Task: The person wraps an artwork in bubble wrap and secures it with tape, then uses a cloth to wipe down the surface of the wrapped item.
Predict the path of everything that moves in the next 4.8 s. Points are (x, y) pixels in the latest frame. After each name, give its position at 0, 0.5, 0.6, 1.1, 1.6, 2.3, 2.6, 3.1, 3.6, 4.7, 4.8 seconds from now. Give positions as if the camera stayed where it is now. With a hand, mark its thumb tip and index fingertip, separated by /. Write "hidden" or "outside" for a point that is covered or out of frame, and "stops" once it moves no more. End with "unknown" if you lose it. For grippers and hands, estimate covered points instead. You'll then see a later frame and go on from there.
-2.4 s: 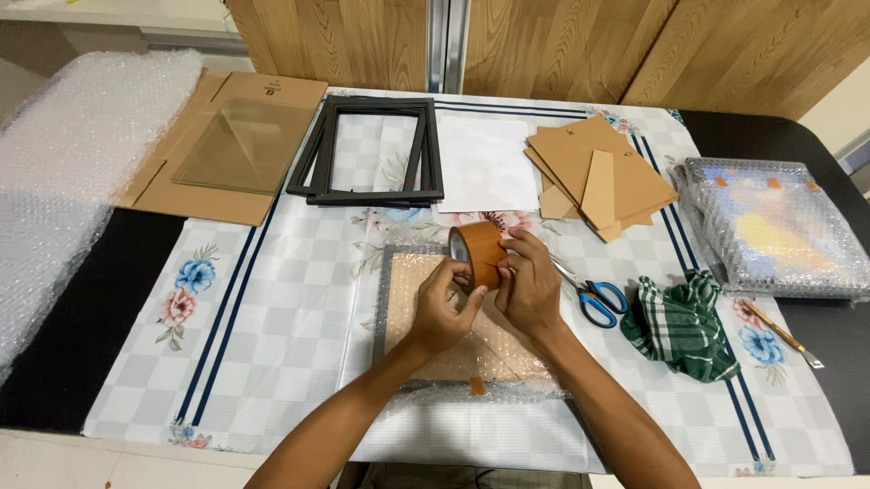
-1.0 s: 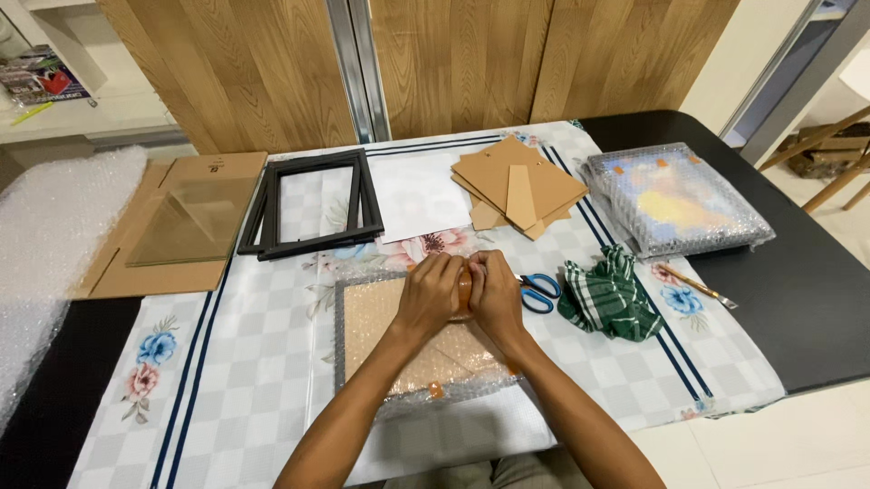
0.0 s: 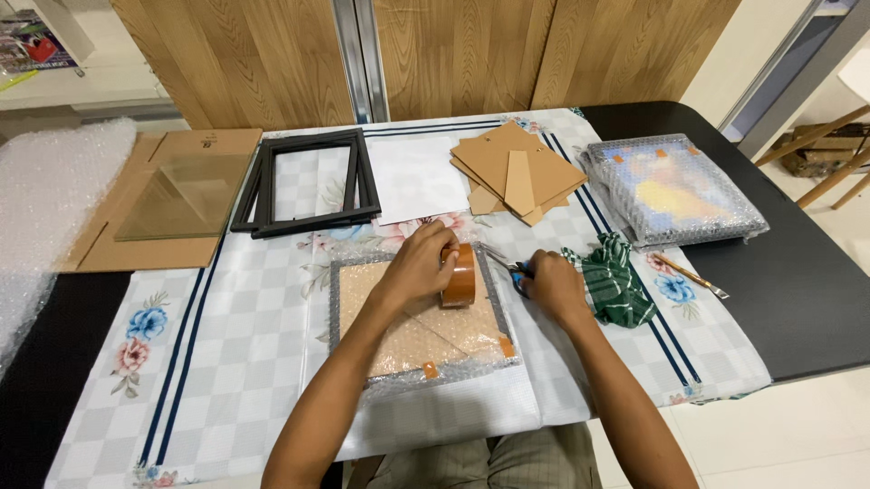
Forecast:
blue-handled scissors: (515, 269) (537, 258) (532, 261) (505, 263) (509, 261) (510, 265) (512, 270) (488, 272) (490, 275) (495, 248) (494, 249)
left hand: (455, 260)/(452, 254) (455, 274)/(454, 249) (456, 273)/(455, 250) (457, 269)/(457, 249) (460, 279)/(459, 250) (449, 257)/(453, 251) (457, 258)/(457, 253) (461, 259)/(462, 241) (457, 254)/(470, 243) (459, 259)/(463, 232) (460, 256)/(457, 253)
right hand: (523, 287)/(533, 273) (548, 279)/(544, 258) (543, 283)/(536, 262) (520, 280)/(513, 255) (523, 275)/(514, 249) (523, 280)/(516, 254) (521, 290)/(516, 264) (453, 294)/(469, 281) (461, 287)/(474, 277) (467, 256)/(471, 249) (466, 257)/(470, 250)

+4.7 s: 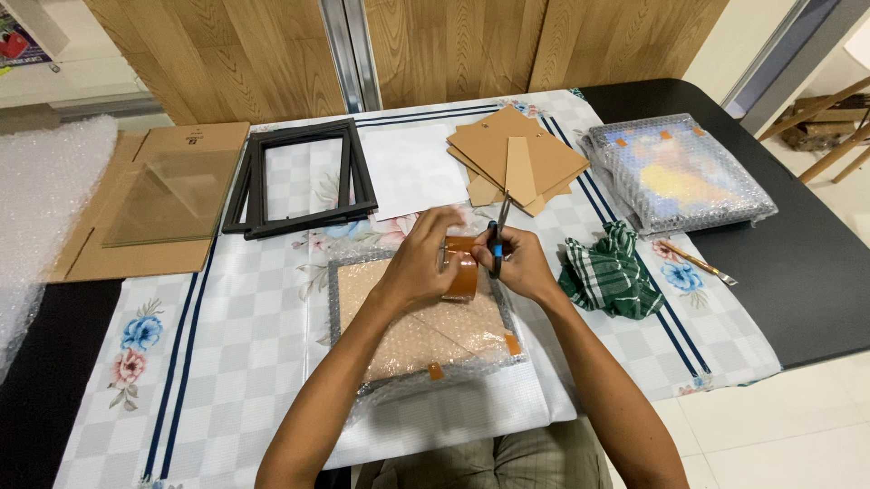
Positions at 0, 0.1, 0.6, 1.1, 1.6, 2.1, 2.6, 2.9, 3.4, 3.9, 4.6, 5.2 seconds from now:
brown packing tape roll: (459, 270) (459, 272) (456, 270) (460, 274) (454, 275) (455, 274) (454, 274) (452, 273) (453, 268) (502, 214) (530, 235) (544, 243)
blue-handled scissors: (498, 242) (497, 243) (552, 254) (526, 267) (511, 258) (515, 255) (497, 256) (501, 254) (486, 276) (480, 224) (515, 240) (540, 213)
small piece of brown tape: hidden hidden hidden hidden hidden hidden hidden hidden (443, 216) (391, 238) (456, 227) (509, 250)
left hand: (461, 256)/(465, 228) (462, 252)/(460, 249) (459, 247)/(459, 248) (456, 264)/(462, 249) (453, 274)/(462, 250) (457, 275)/(466, 251) (455, 276)/(464, 251) (453, 277)/(464, 252) (450, 266)/(447, 214) (387, 246)/(394, 237) (455, 233)/(457, 227) (508, 254)/(510, 253)
right hand: (470, 251)/(473, 244) (469, 252)/(472, 245) (536, 294)/(552, 271) (539, 292)/(537, 267) (528, 274)/(522, 255) (528, 272)/(531, 261) (515, 272)/(510, 258) (522, 263)/(510, 246) (476, 299)/(474, 282) (489, 240)/(500, 227) (525, 254)/(534, 239) (537, 236)/(544, 228)

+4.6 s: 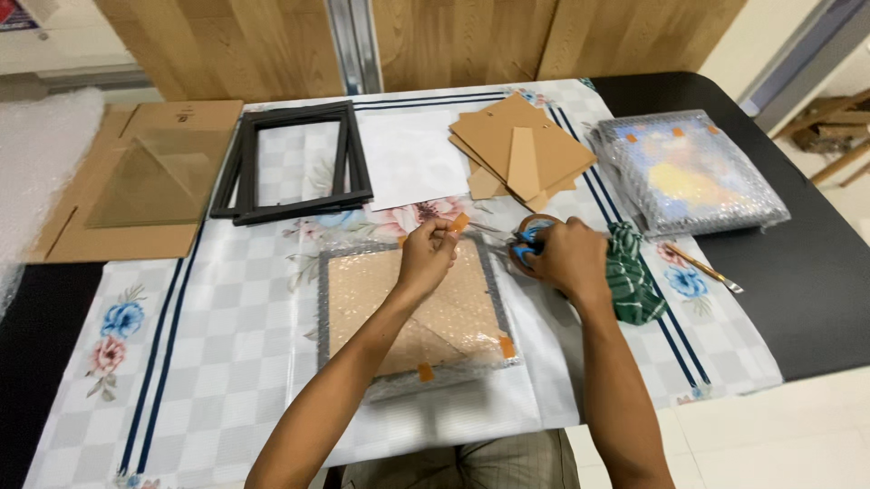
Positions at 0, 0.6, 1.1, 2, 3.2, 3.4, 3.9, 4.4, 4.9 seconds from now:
blue-handled scissors: (517, 242) (545, 214) (539, 222) (545, 303) (534, 292) (534, 292) (542, 312) (552, 322) (552, 322)
small piece of brown tape: (455, 225) (509, 251) (506, 253) (505, 258) (505, 258) (505, 258) (504, 256) (490, 273) (449, 273)
left hand: (454, 232)/(456, 226) (509, 255)/(511, 255) (506, 261)/(507, 255) (500, 259)/(503, 252) (498, 261)/(504, 253) (498, 261)/(504, 253) (492, 259)/(503, 248) (480, 270)/(499, 240) (436, 279)/(448, 242)
right hand: (527, 257)/(536, 241) (540, 239)/(547, 230) (534, 244)/(554, 225) (531, 299)/(537, 328) (523, 294)/(529, 317) (524, 297)/(529, 317) (543, 327)/(556, 327) (512, 275)/(500, 267) (466, 273)/(459, 263)

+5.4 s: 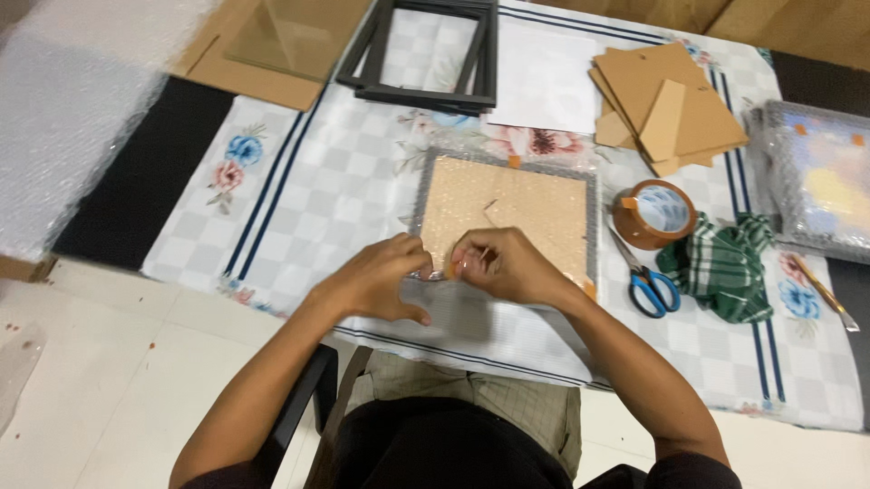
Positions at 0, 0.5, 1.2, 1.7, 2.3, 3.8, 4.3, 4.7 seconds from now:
brown packing tape roll: (654, 215) (654, 215) (654, 215) (654, 215) (654, 215) (660, 213) (678, 206) (678, 206)
small piece of brown tape: (450, 270) (428, 269) (425, 258) hidden hidden (423, 272) hidden hidden
small piece of brown tape: (628, 202) (628, 202) (628, 202) (628, 202) (628, 202) (626, 212) (630, 220) (622, 202)
left hand: (424, 328)/(420, 283) (420, 293)/(411, 278) (417, 269)/(424, 244) (415, 266)/(423, 248) (415, 266)/(420, 249) (634, 204)/(611, 185) (619, 220)/(640, 193) (616, 195)/(630, 162)
right hand: (461, 270)/(453, 263) (441, 294)/(436, 258) (439, 259)/(439, 249) (422, 274)/(429, 269) (428, 270)/(433, 241) (640, 237)/(666, 206) (652, 226)/(661, 207) (643, 195)/(641, 204)

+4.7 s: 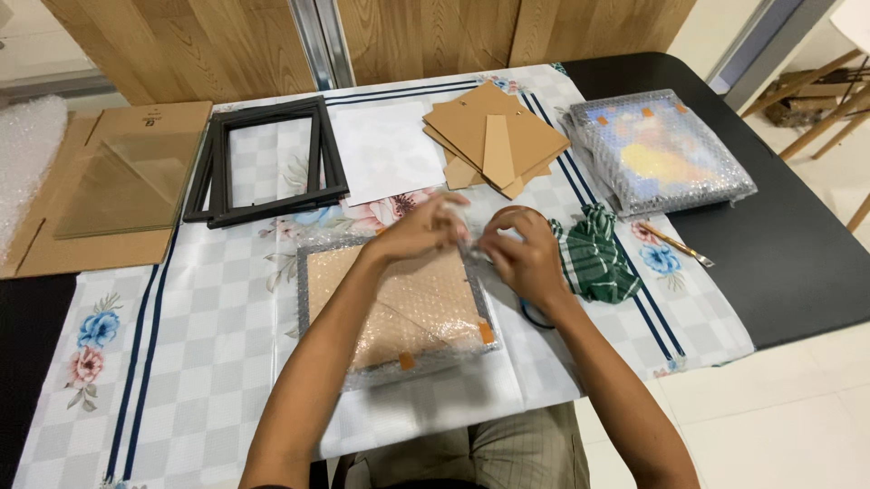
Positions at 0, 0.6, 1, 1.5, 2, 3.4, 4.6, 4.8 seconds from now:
brown packing tape roll: (517, 228) (517, 228) (517, 228) (517, 228) (517, 228) (511, 234) (400, 223) (400, 227)
small piece of brown tape: (470, 244) hidden hidden hidden hidden (453, 225) (447, 222) (446, 222)
left hand: (465, 239)/(468, 204) (441, 219)/(441, 212) (438, 215)/(444, 211) (441, 221)/(449, 210) (442, 225)/(445, 225) (440, 240)/(451, 225) (396, 252)/(396, 242) (395, 261)/(386, 235)
right hand: (477, 238)/(480, 244) (463, 212)/(457, 189) (466, 201)/(455, 170) (463, 212)/(454, 179) (457, 212)/(456, 210) (500, 250)/(509, 242) (421, 248)/(422, 223) (415, 252)/(416, 228)

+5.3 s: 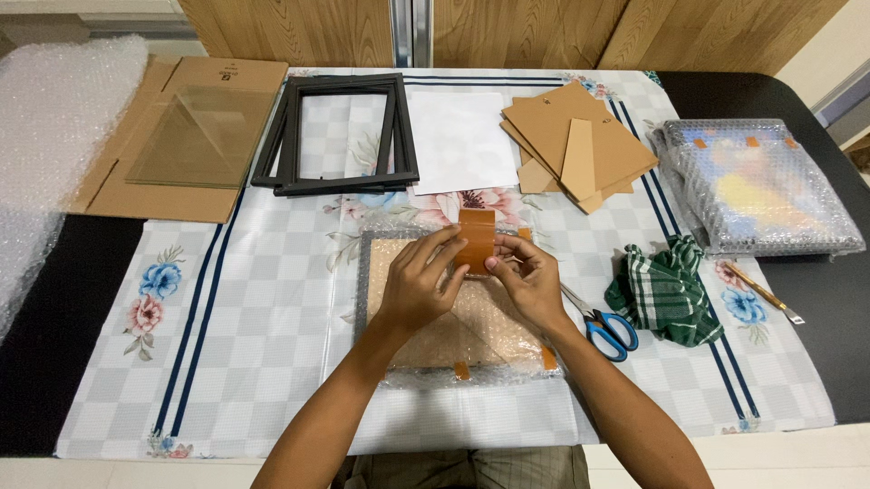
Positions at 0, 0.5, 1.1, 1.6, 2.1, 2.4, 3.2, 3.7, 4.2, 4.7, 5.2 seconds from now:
brown packing tape roll: (476, 240) (463, 255) (467, 256) (469, 256) (471, 255) (470, 255) (492, 279) (498, 274) (497, 273) (503, 280) (502, 281)
blue-handled scissors: (601, 326) (601, 326) (601, 326) (601, 326) (601, 326) (601, 326) (601, 326) (601, 326) (603, 311) (591, 279) (570, 273)
left hand: (468, 266)/(468, 243) (454, 256)/(450, 258) (456, 255)/(455, 265) (471, 257)/(464, 261) (467, 264)/(462, 266) (467, 264)/(461, 264) (485, 247)/(484, 245) (496, 246)/(496, 243) (498, 250)/(500, 244) (505, 276)/(507, 249) (505, 277)/(506, 251)
right hand: (487, 260)/(491, 238) (477, 275)/(479, 250) (470, 264)/(467, 262) (472, 259)/(481, 264) (492, 257)/(487, 253) (487, 264)/(483, 259) (509, 245)/(512, 242) (541, 247)/(550, 225) (609, 327)/(613, 318) (604, 304)/(599, 275) (584, 292)/(581, 270)

